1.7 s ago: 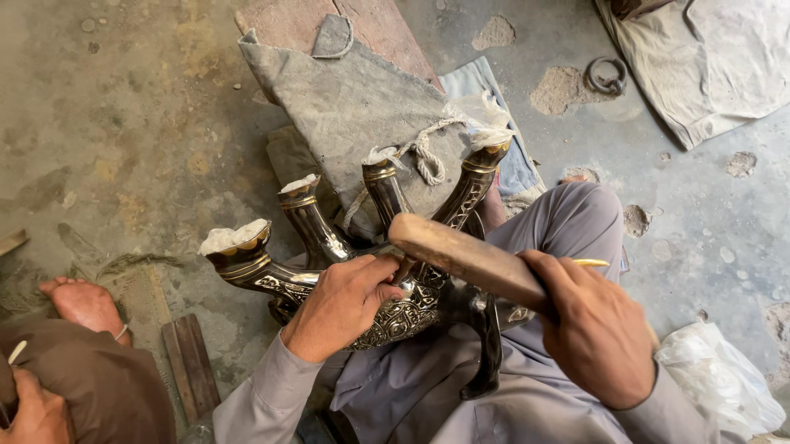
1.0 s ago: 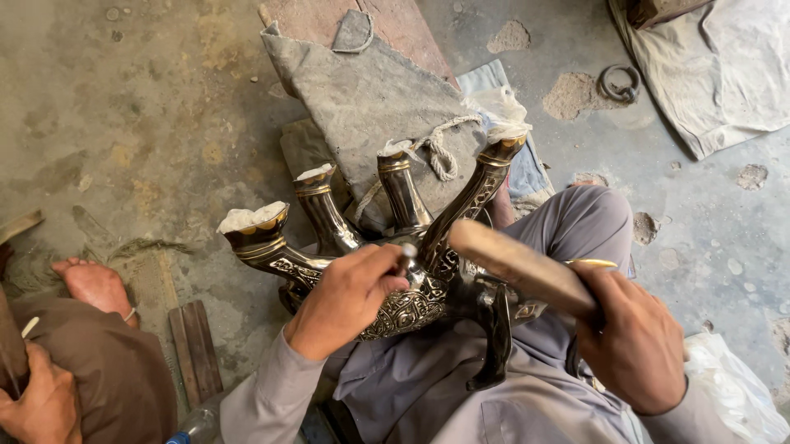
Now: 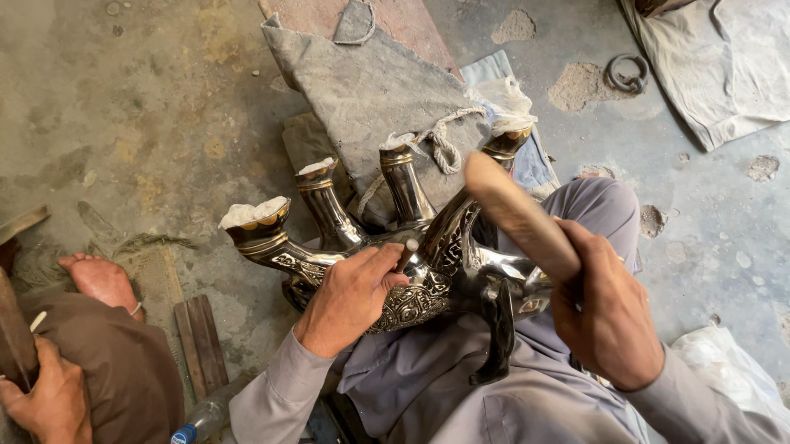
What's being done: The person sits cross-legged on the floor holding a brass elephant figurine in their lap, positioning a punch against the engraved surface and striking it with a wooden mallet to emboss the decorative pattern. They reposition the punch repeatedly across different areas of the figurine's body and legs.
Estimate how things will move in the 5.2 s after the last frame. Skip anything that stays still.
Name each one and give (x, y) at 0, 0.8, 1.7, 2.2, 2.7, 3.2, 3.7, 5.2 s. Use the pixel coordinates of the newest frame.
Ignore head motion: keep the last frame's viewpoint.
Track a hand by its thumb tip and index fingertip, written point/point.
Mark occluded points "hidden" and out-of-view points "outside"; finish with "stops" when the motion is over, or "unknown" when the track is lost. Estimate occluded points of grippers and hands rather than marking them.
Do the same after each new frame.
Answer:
wooden mallet stick: (541, 237) (537, 284) (557, 240) (539, 219) (538, 256) (529, 251) (538, 246) (540, 243)
small metal punch: (406, 254) (404, 266) (372, 263) (402, 254) (397, 259) (400, 254) (401, 257) (346, 277)
left hand: (403, 276)/(403, 251) (397, 280)/(405, 256) (385, 270)/(373, 255) (399, 273)/(399, 247) (395, 272)/(396, 248) (397, 272)/(397, 248) (398, 274)/(397, 250) (363, 282)/(347, 267)
right hand: (566, 285)/(552, 227) (567, 313)/(549, 250) (578, 279)/(575, 223) (572, 255)/(562, 198) (560, 277)/(546, 213) (561, 282)/(546, 223) (561, 299)/(549, 234) (579, 280)/(562, 218)

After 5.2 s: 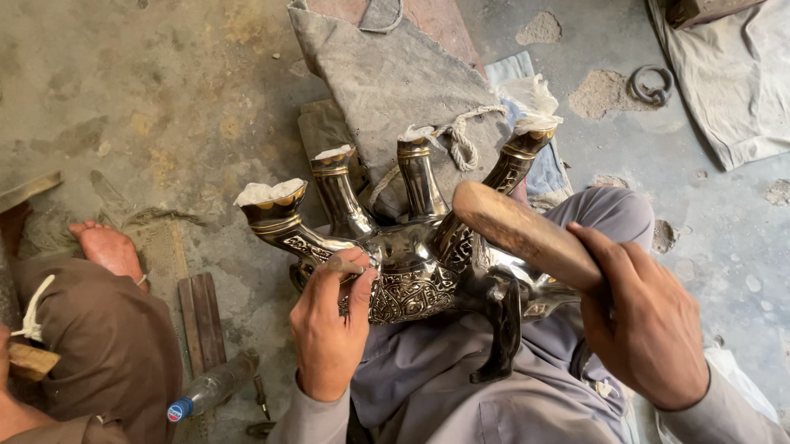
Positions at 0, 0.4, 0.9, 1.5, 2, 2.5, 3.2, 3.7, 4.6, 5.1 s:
wooden mallet stick: (553, 249) (501, 198) (441, 176) (483, 187) (472, 194) (495, 211) (476, 212) (477, 182) (481, 203) (533, 222)
small metal punch: (354, 266) (366, 249) (360, 250) (363, 252) (363, 251) (368, 259) (348, 265) (373, 254) stops
left hand: (371, 273)/(356, 257) (386, 260)/(367, 246) (386, 261)/(365, 254) (386, 262)/(366, 253) (386, 263)/(368, 253) (386, 264)/(367, 256) (373, 271)/(357, 266) (388, 270)/(372, 247) stops
right hand: (589, 289)/(578, 225) (545, 227)/(513, 161) (486, 203)/(456, 138) (489, 203)/(462, 165) (485, 206)/(479, 174) (500, 221)/(474, 177) (527, 232)/(499, 176) (516, 228)/(499, 158) (527, 227)/(502, 189) (541, 226)/(513, 194)

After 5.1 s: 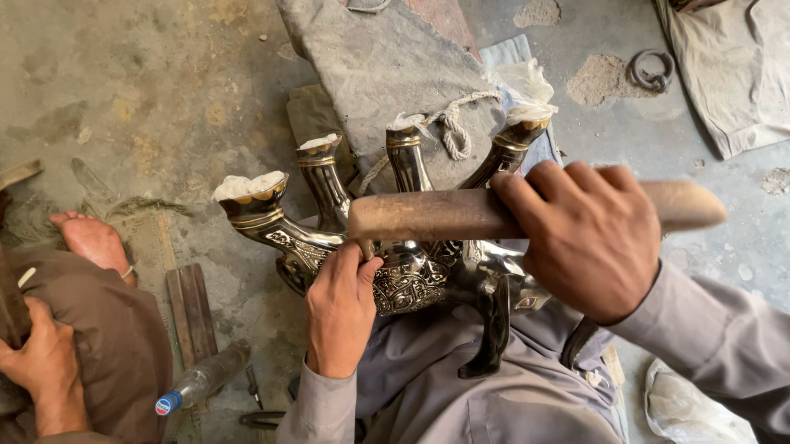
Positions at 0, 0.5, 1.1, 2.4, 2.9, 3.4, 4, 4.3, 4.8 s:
wooden mallet stick: (528, 212) (523, 212) (512, 209) (455, 221) (470, 229) (492, 227) (465, 208) (457, 205) (465, 206)
small metal punch: (367, 249) (290, 282) (316, 269) hidden hidden hidden (335, 253) (326, 266) (310, 286)
left hand: (378, 260)/(360, 241) (327, 275)/(307, 270) (345, 261)/(318, 251) (349, 263)/(330, 251) (344, 266)/(328, 246) (345, 264)/(333, 245) (346, 254)/(331, 234) (353, 249)/(339, 236) (338, 271)/(309, 271)
right hand: (536, 216)/(508, 183) (560, 225)/(535, 184) (533, 216)/(522, 174) (492, 225)/(462, 184) (486, 226)/(458, 191) (493, 232)/(468, 185) (495, 210)/(477, 166) (485, 199)/(457, 171) (504, 207)/(470, 164)

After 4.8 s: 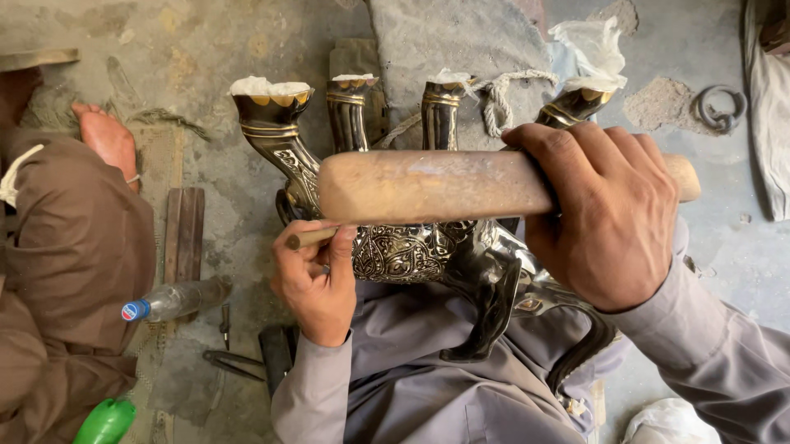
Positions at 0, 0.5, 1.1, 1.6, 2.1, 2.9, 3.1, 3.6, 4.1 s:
wooden mallet stick: (500, 184) (505, 184) (431, 210) (428, 217) (426, 215) (440, 228) (456, 229) (456, 218) (538, 225)
small metal punch: (314, 237) hidden hidden hidden hidden hidden hidden hidden (275, 241)
left hand: (346, 229)/(317, 221) (345, 244)/(328, 235) (346, 253)/(331, 233) (347, 246)/(333, 233) (356, 244)/(336, 227) (355, 243)/(337, 225) (360, 245)/(344, 223) (352, 246)/(334, 226) (327, 233)/(314, 222)
right hand: (541, 196)/(518, 135) (482, 171)/(472, 138) (472, 198)/(441, 152) (468, 189)/(429, 141) (476, 200)/(452, 160) (485, 207)/(463, 166) (484, 203)/(466, 168) (497, 222)/(463, 159) (521, 214)/(501, 170)

